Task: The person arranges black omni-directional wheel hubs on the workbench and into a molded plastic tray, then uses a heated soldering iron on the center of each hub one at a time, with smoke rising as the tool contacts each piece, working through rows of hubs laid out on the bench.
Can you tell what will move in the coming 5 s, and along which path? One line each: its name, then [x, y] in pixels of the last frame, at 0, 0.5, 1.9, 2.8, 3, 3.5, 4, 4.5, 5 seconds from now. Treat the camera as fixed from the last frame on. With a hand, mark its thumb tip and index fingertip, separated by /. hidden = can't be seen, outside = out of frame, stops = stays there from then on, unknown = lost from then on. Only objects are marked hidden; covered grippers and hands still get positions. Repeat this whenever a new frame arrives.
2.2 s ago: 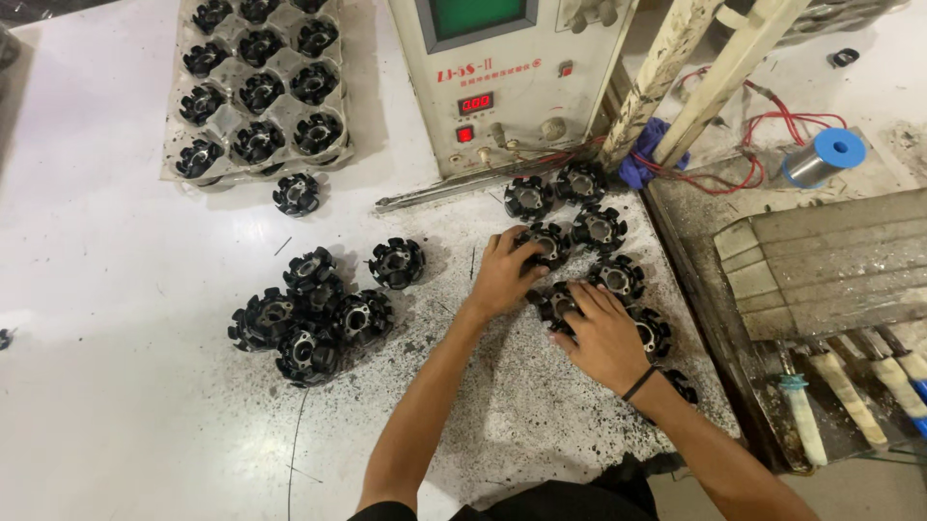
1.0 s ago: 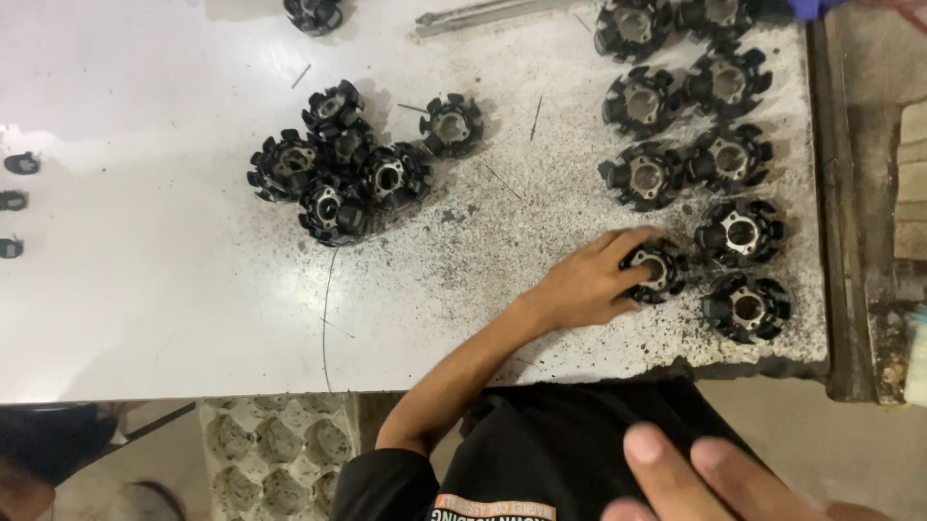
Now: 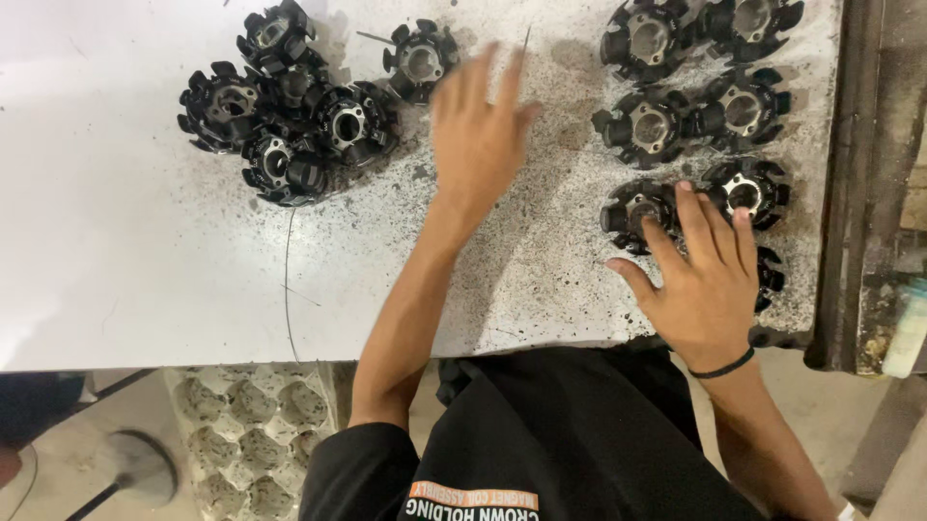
black wheel hub: [420, 61] [522, 200] [643, 287] stops
black wheel hub: [349, 123] [349, 123] [369, 112] [533, 17] outside outside stops
black wheel hub: hidden hidden hidden [556, 134] [548, 115] [540, 50] [550, 43] stops
black wheel hub: [275, 35] [275, 35] [275, 35] [275, 35] [275, 35] [275, 35] [369, 43] [550, 163] [554, 129]
black wheel hub: [294, 81] [294, 81] [294, 81] [294, 81] [294, 81] [294, 81] [309, 82] [323, 83] [533, 249]
left hand: [545, 99]/[521, 47] [519, 227]/[530, 203] [406, 141]/[373, 122] [523, 121]/[520, 66] [545, 45]/outside [517, 4]/outside [405, 73]/[386, 65] [365, 108]/[341, 74] [506, 265]/[520, 246]
right hand: [613, 259]/[647, 220] [619, 254]/[648, 222] [583, 282]/[605, 251] [545, 161]/[547, 127] [534, 153]/[545, 99] [539, 123]/[560, 46] [551, 91]/[567, 58] [555, 205]/[567, 163] [577, 192]/[567, 150]

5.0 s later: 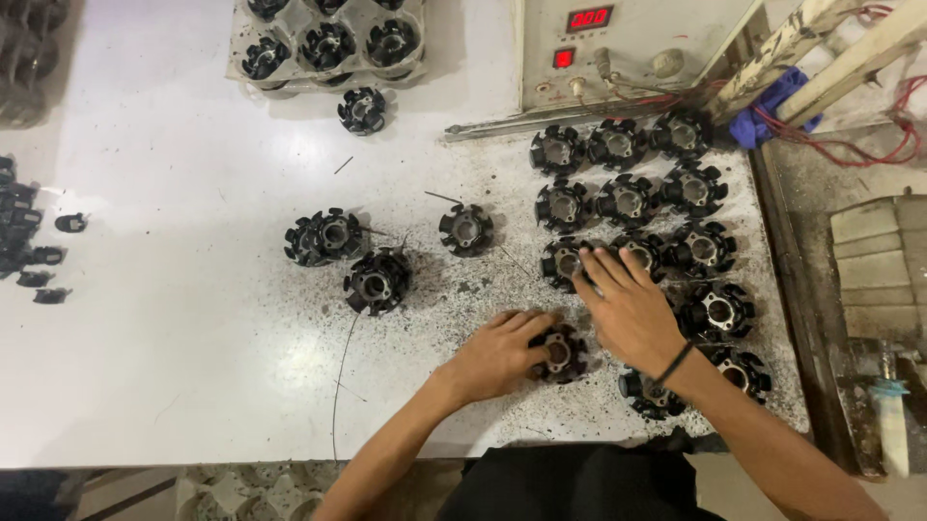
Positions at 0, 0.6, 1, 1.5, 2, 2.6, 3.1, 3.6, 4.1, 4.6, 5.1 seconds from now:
black wheel hub: [558, 352] [576, 329] stops
black wheel hub: [465, 229] [475, 233] [578, 412] [586, 387] stops
black wheel hub: [375, 284] [375, 284] [375, 284] [375, 284] [381, 275] [498, 305] [485, 195] [489, 192] [496, 167] [491, 160] [491, 160]
black wheel hub: hidden hidden hidden hidden hidden [418, 275] [474, 305] [495, 292] [501, 226] [501, 214] [502, 213]
black wheel hub: hidden hidden hidden hidden hidden hidden [409, 275] [409, 275] [409, 275] [409, 275] [485, 291]
left hand: [533, 370]/[544, 354] [482, 261]/[475, 233] [587, 452]/[574, 409] [575, 358]/[576, 331] [413, 289]/[374, 250] [515, 317]/[487, 280] [486, 278]/[477, 277] [509, 310]/[492, 262] [509, 190]/[509, 169] [484, 189]/[480, 138] [499, 317]/[488, 253]
right hand: [589, 311]/[578, 279] [588, 366]/[578, 335] [594, 364]/[582, 331] [584, 428]/[584, 395] [569, 379]/[573, 348] [514, 313]/[510, 292] [493, 226]/[503, 208] [512, 223]/[501, 199] [496, 257]/[506, 226] [500, 258]/[514, 219] [513, 240]/[516, 217]

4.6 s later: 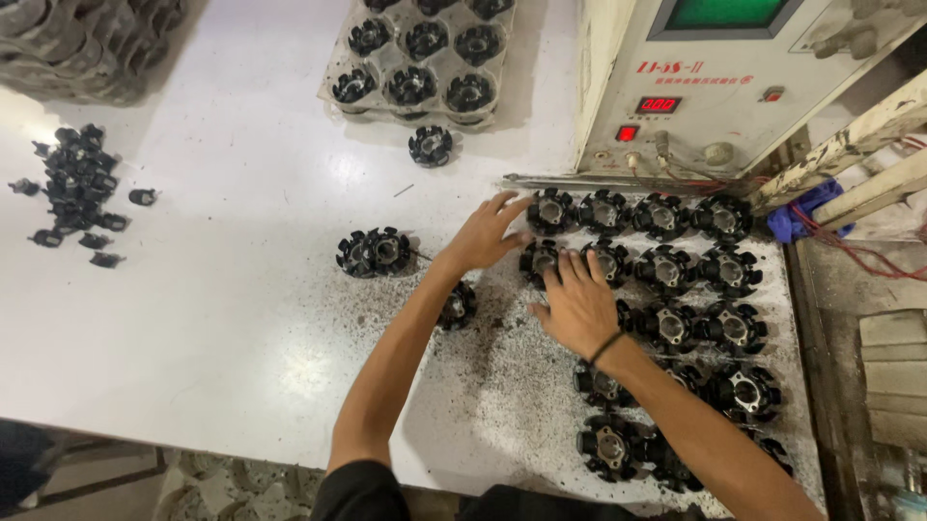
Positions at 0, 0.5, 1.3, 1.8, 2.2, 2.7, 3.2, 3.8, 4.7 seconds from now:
black wheel hub: [456, 305] [522, 333] [544, 316] stops
black wheel hub: [385, 250] [385, 250] [385, 250] [385, 250] [385, 250] [385, 250] [385, 250] [385, 250] [499, 362]
left hand: [532, 238]/[537, 192] [525, 362]/[525, 298] [519, 316]/[521, 310] [571, 413]/[568, 407] [570, 419]/[568, 417] [570, 427]/[573, 422] [568, 422]/[567, 420] [571, 419]/[569, 415] [504, 397]/[506, 345]
right hand: [534, 304]/[553, 270] [548, 290]/[554, 269] [551, 366]/[556, 347] [601, 425]/[615, 413] [593, 429]/[610, 421] [593, 426]/[607, 416] [587, 427]/[601, 414] [579, 424]/[582, 409] [541, 349]/[551, 325]

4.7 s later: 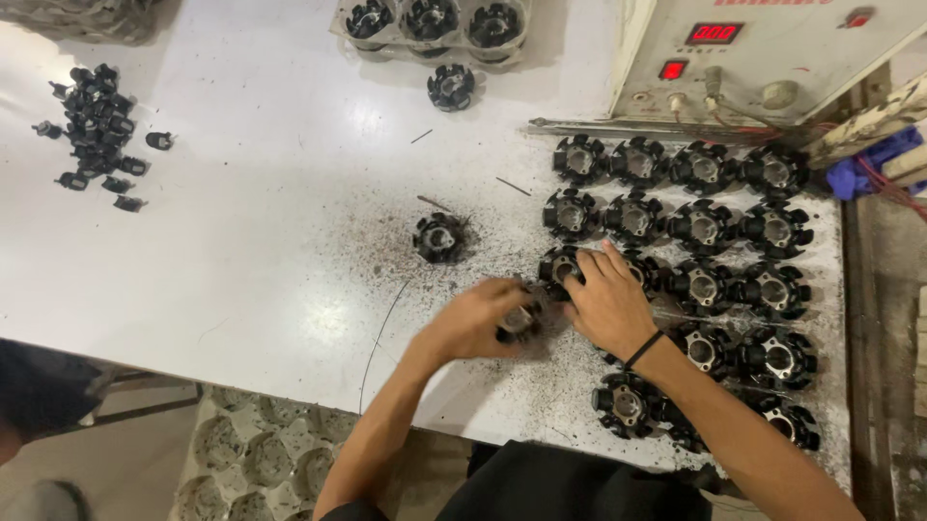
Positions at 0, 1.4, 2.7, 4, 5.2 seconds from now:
black wheel hub: [517, 317] [562, 338] stops
black wheel hub: [439, 237] [559, 394] [574, 404] stops
black wheel hub: [450, 87] [450, 87] [501, 283] stops
thin solder wire: hidden hidden hidden [820, 517] [748, 447]
left hand: [521, 352]/[526, 300] [504, 178]/[494, 147] [495, 316]/[491, 280] [773, 505]/[789, 508] [717, 448]/[748, 435]
right hand: [562, 305]/[574, 282] [549, 434]/[557, 396] [607, 415]/[617, 391] outside outside

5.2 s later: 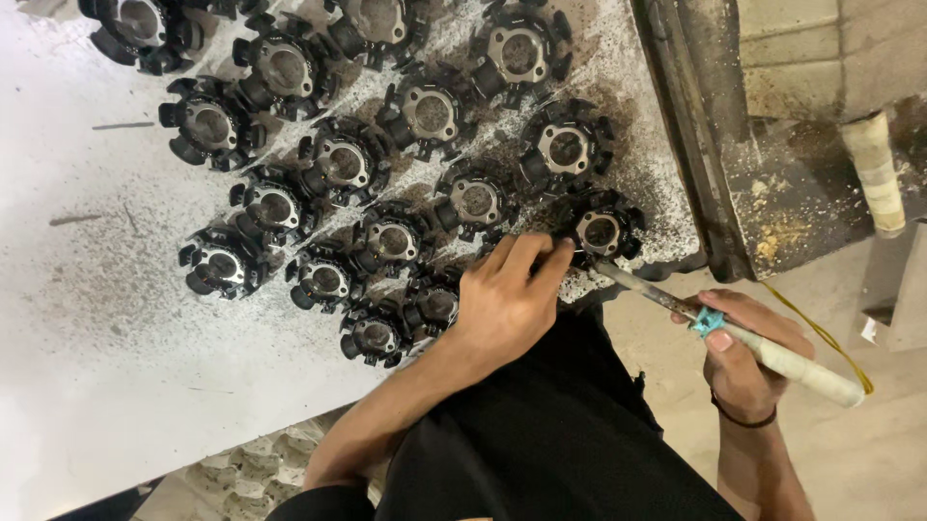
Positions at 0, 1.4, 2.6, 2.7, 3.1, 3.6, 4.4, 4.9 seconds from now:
white soldering iron with teal collar: [736, 336] [725, 245] [682, 129] [676, 124] [637, 91] outside outside outside
thin solder wire: [577, 252] [552, 182] [511, 86] [520, 88] [454, 193] [361, 342] [367, 293] [369, 269]
left hand: [549, 270]/[569, 243] [517, 211]/[536, 178] [477, 122]/[493, 87] [488, 120]/[504, 87] [504, 109]/[512, 73] outside outside outside
right hand: [723, 337]/[708, 303] [726, 251]/[723, 229] [695, 123]/[689, 101] [681, 113]/[681, 96] [628, 85]/[638, 54] outside outside outside

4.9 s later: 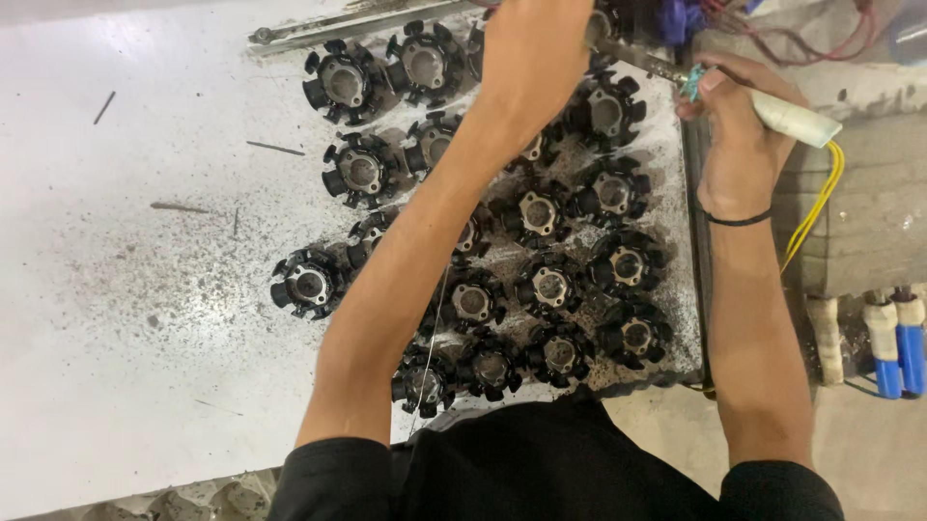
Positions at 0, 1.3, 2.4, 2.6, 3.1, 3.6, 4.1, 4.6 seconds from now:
white soldering iron with teal collar: [729, 95] [685, 86] [666, 45] [658, 167] [636, 186] [676, 189] [649, 287] [649, 257]
thin solder wire: [435, 326] [423, 330] [431, 318] [454, 273] [518, 148] [523, 198] [529, 247] [534, 250]
left hand: [573, 19]/[580, 2] [470, 77]/[490, 43] [475, 64]/[476, 51] [472, 144]/[484, 110] [490, 169]/[503, 152] [475, 170]/[484, 148] [497, 236]/[513, 222] [506, 236]/[517, 219]
right hand: [715, 78]/[711, 60] [673, 70]/[668, 51] [647, 30]/[635, 24] [641, 150]/[633, 130] [610, 173]/[606, 152] [660, 170]/[650, 157] [632, 274]/[627, 249] [621, 255]/[625, 233]

